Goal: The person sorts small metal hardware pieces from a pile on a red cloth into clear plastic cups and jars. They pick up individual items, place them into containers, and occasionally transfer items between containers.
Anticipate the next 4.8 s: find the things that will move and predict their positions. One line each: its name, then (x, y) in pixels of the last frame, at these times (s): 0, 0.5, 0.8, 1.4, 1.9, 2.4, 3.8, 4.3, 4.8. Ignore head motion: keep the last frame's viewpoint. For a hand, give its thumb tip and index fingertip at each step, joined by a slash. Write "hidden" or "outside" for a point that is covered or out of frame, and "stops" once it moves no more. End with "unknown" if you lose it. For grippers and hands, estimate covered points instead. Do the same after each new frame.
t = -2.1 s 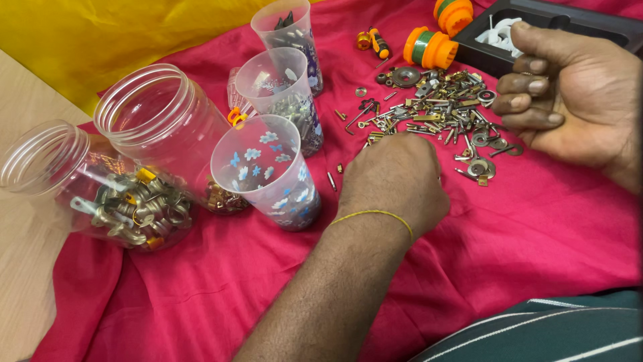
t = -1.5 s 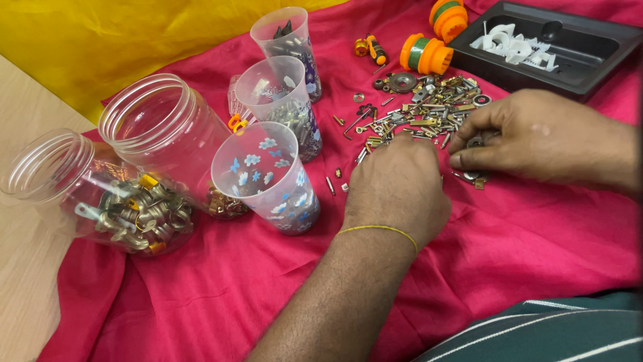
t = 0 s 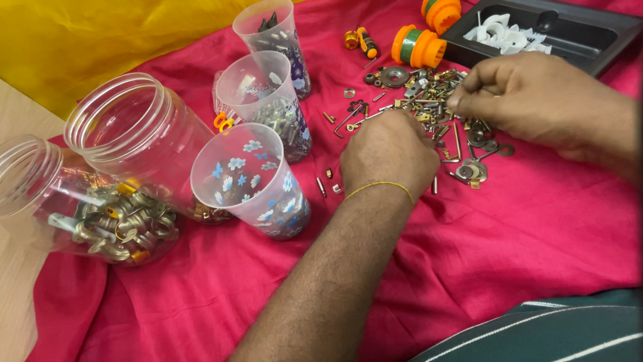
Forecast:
handful of small metal pieces: hidden (390, 128) hidden hidden hidden hidden hidden (361, 153) hidden
left hand: (428, 145)/(417, 141) (381, 83)/(408, 102) (414, 132)/(409, 124) (413, 140)/(407, 133) (378, 101)/(387, 109) (341, 85)/(369, 102) (399, 132)/(388, 132) (335, 98)/(363, 133) (383, 156)/(363, 157)
right hand: (451, 107)/(454, 114) (436, 131)/(447, 128) (442, 137)/(460, 135) (423, 136)/(433, 126) (495, 36)/(476, 57) (406, 129)/(401, 121) (421, 81)/(418, 108) (405, 128)/(414, 116) (376, 142)/(371, 125)

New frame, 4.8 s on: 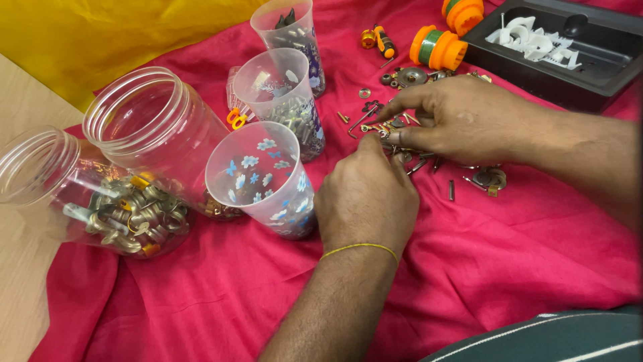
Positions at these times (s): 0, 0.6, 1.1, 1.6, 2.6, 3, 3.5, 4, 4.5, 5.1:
black star-shaped metal piece: (373, 108) (373, 108) (373, 108) (373, 108) (373, 108) (373, 108) (364, 99) (355, 90) hidden hidden
left hand: (398, 157)/(377, 157) (377, 145)/(349, 129) (355, 122)/(345, 119) (350, 140)/(335, 131) (399, 132)/(391, 144) (382, 161)/(377, 154) (380, 142)/(373, 143) (368, 126)/(387, 139) (284, 234)/(271, 301) (203, 203)/(142, 186)
right hand: (391, 142)/(386, 125) (399, 93)/(402, 103) (425, 46)/(436, 64) (382, 97)/(378, 84) (448, 134)/(448, 124) (422, 139)/(421, 129) (380, 133)/(384, 112) (363, 75)/(364, 90) (285, 103)/(298, 124) (266, 202)/(260, 188)

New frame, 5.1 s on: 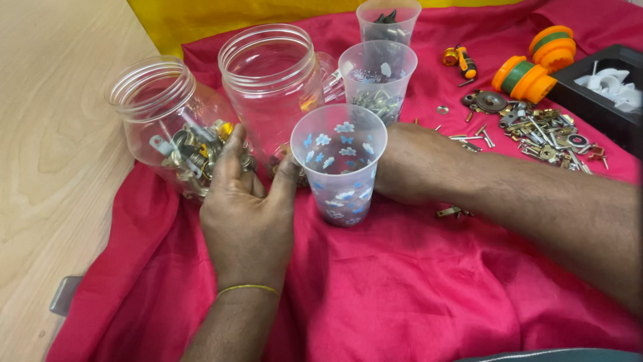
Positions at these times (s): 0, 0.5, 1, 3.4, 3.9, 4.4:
clear cup with blue and white flowers: (340, 165) (340, 165) (340, 165) (340, 165) (332, 174) (317, 167)
left hand: (292, 159)/(238, 131) (274, 137)/(223, 116) (218, 97)/(285, 108) (361, 91)/(234, 12) (358, 203)/(296, 145) (356, 205)/(294, 160)
right hand: (341, 174)/(333, 162) (373, 116)/(374, 115) outside/(384, 29) unknown

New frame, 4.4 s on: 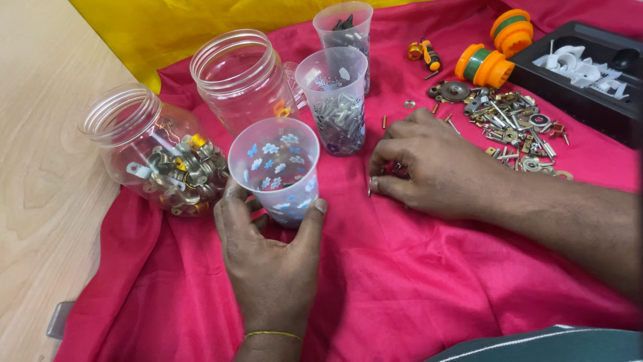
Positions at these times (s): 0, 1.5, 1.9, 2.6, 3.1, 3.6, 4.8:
clear cup with blue and white flowers: (278, 172) (296, 150) (284, 163) (268, 167) (231, 168) stops
orange and green bit holder: (483, 66) (483, 66) (483, 66) (483, 66) (483, 66) hidden (419, 98)
grey metal clip with hole: hidden (454, 108) (415, 87) (308, 49) (361, 145) hidden hidden
small steel screwdriver bit: (370, 188) (370, 188) (370, 188) (370, 188) (371, 202) (371, 215) (368, 188)
left hand: (319, 205)/(252, 168) (339, 182)/(272, 148) (318, 193)/(258, 164) (322, 183)/(206, 158) (356, 162)/(328, 128) (377, 219)/(373, 206) (372, 194)/(341, 148)
right hand: (376, 190)/(375, 172) (463, 116)/(463, 98) (427, 87)/(429, 78) (329, 46)/(317, 44) (383, 143)/(380, 138) (296, 25)/(282, 39) (429, 116)/(422, 76)

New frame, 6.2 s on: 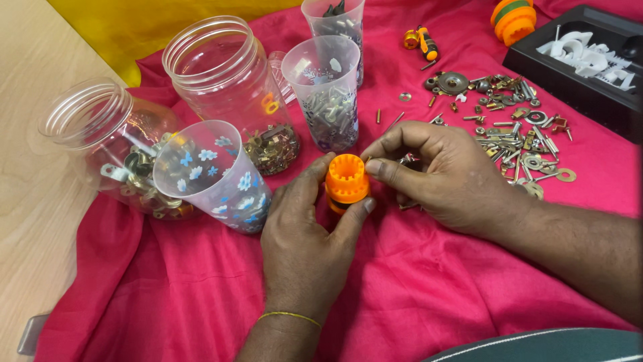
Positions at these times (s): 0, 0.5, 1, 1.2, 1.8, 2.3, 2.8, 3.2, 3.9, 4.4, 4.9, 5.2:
small steel screwdriver bit: (368, 161) (367, 166) (361, 175) (363, 171) (359, 172) (361, 182) (367, 173) (373, 176) (372, 175) (371, 176) hidden hidden
small steel screwdriver bit: hidden hidden hidden hidden hidden (389, 180) (379, 145) (378, 164) (376, 171) (375, 173) hidden hidden
left hand: (367, 202)/(331, 158) (365, 200)/(331, 153) (368, 200)/(339, 163) (369, 199)/(336, 165) (353, 195)/(325, 145) (354, 201)/(331, 152) (362, 195)/(336, 149) (367, 194)/(342, 145) (366, 195)/(335, 140) (363, 196)/(340, 146) stops
right hand: (376, 167)/(368, 163) (379, 173)/(373, 155) (371, 177)/(369, 170) (376, 174)/(370, 166) (418, 154)/(398, 147) (400, 186)/(397, 172) (390, 155)/(367, 130) (390, 157)/(371, 153) (412, 152)/(412, 141) (433, 150)/(427, 138) (424, 153)/(418, 138) (414, 142)/(416, 134)

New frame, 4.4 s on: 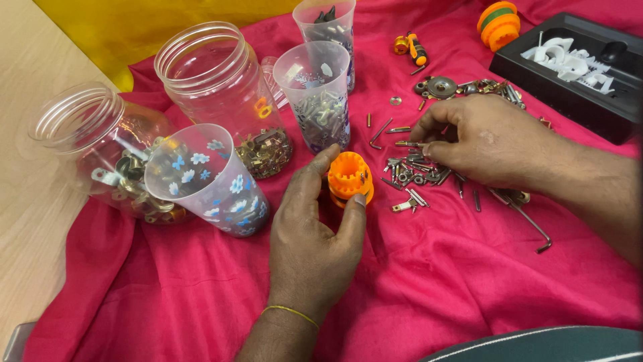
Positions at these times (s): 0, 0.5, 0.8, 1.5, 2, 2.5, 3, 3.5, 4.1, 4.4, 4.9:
small steel screwdriver bit: (363, 178) hidden hidden hidden hidden hidden (352, 183) stops
small steel screwdriver bit: hidden hidden hidden (366, 161) (363, 165) (366, 174) stops
small steel screwdriver bit: hidden hidden hidden hidden hidden hidden (396, 150) (382, 135) (369, 163) (367, 171) (369, 172)
right hand: (424, 153)/(418, 141) (416, 155)/(409, 141) (405, 145)/(407, 136) (378, 157)/(365, 128) (372, 163)/(374, 151) (405, 144)/(403, 132) (408, 160)/(406, 144) (394, 141)/(388, 133) (382, 162)/(375, 161) (381, 174)/(374, 166) (403, 159)/(403, 141)

